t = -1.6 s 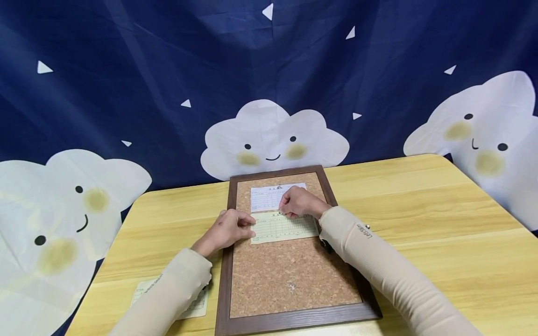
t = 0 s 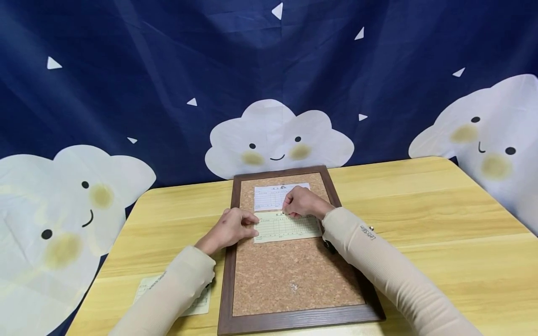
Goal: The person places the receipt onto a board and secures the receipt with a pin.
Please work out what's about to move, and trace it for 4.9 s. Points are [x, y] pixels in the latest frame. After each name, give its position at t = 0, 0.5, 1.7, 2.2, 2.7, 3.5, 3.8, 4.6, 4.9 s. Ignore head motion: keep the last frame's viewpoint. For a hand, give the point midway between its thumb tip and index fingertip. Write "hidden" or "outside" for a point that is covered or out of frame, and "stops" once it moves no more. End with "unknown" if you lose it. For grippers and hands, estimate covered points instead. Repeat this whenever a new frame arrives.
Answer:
left hand: [257, 229] [257, 229] [254, 229] [247, 229] [241, 231] [225, 245] [221, 251] [209, 262] [206, 268]
right hand: [283, 213] [284, 213] [291, 210] [302, 206] [311, 208] [332, 212] [335, 213] [348, 213] [354, 212]

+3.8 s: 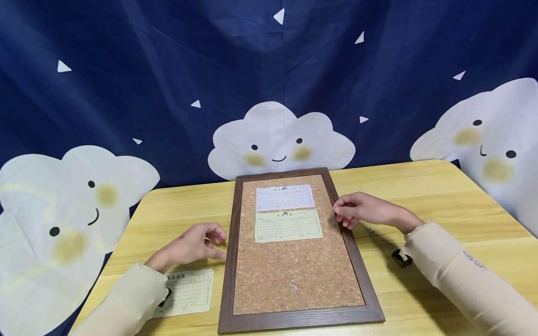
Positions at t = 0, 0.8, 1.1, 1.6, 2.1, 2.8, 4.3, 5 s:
pale yellow receipt: [178, 293] [178, 293] [178, 293] [178, 293] [178, 293] [178, 293] [173, 292] [168, 289]
left hand: [222, 250] [211, 261] [208, 267] [205, 271] [198, 274] [176, 280] [159, 284] [146, 280]
right hand: [335, 214] [348, 214] [354, 213] [364, 212] [371, 215] [378, 217] [361, 236] [354, 241]

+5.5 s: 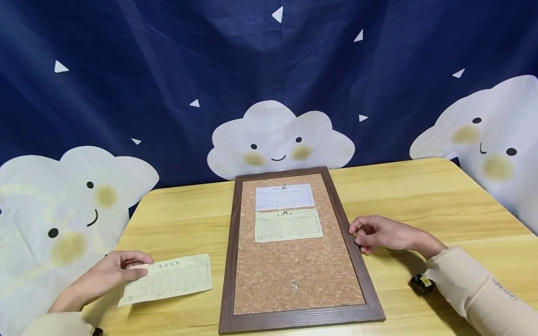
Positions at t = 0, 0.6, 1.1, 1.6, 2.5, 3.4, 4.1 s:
pale yellow receipt: [167, 278] [167, 266] [174, 261] [178, 256] [188, 250] [200, 244] [208, 240]
left hand: [147, 269] [144, 260] [150, 255] [154, 250] [163, 244] [175, 237] [182, 233]
right hand: [354, 240] [354, 239] [352, 235] [340, 228] [319, 223] [301, 227] [290, 231]

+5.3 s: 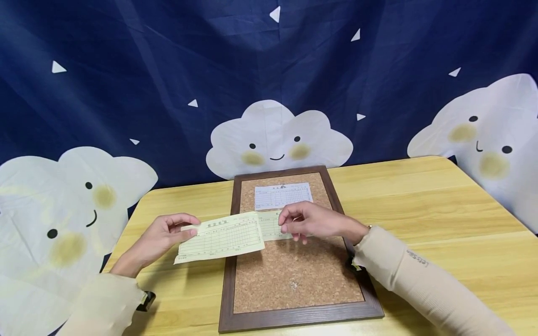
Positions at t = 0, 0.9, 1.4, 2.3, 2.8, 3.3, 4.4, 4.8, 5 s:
pale yellow receipt: [221, 237] [230, 236] [233, 236] [243, 237] [251, 237] [257, 237] [272, 235] [277, 236] [280, 237]
left hand: [195, 230] [204, 230] [207, 229] [211, 227] [216, 226] [223, 225] [237, 224] [242, 224] [245, 224]
right hand: [281, 231] [272, 232] [270, 233] [277, 231] [285, 230] [291, 230] [306, 232] [312, 233] [315, 233]

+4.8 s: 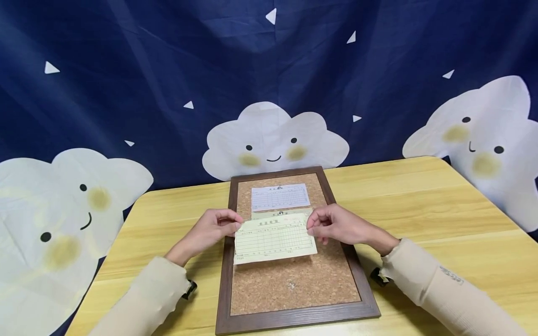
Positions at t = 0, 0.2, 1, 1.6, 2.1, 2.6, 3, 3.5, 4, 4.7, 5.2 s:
pale yellow receipt: [274, 238] [277, 238] [284, 242] [285, 246] [286, 249] [285, 252] [286, 255] [287, 257] stops
left hand: [239, 226] [242, 226] [249, 229] [252, 233] [253, 236] [253, 239] [254, 242] [254, 244] [254, 246] stops
right hand: [309, 234] [312, 235] [319, 240] [319, 244] [320, 247] [319, 251] [319, 253] [320, 255] [320, 257] stops

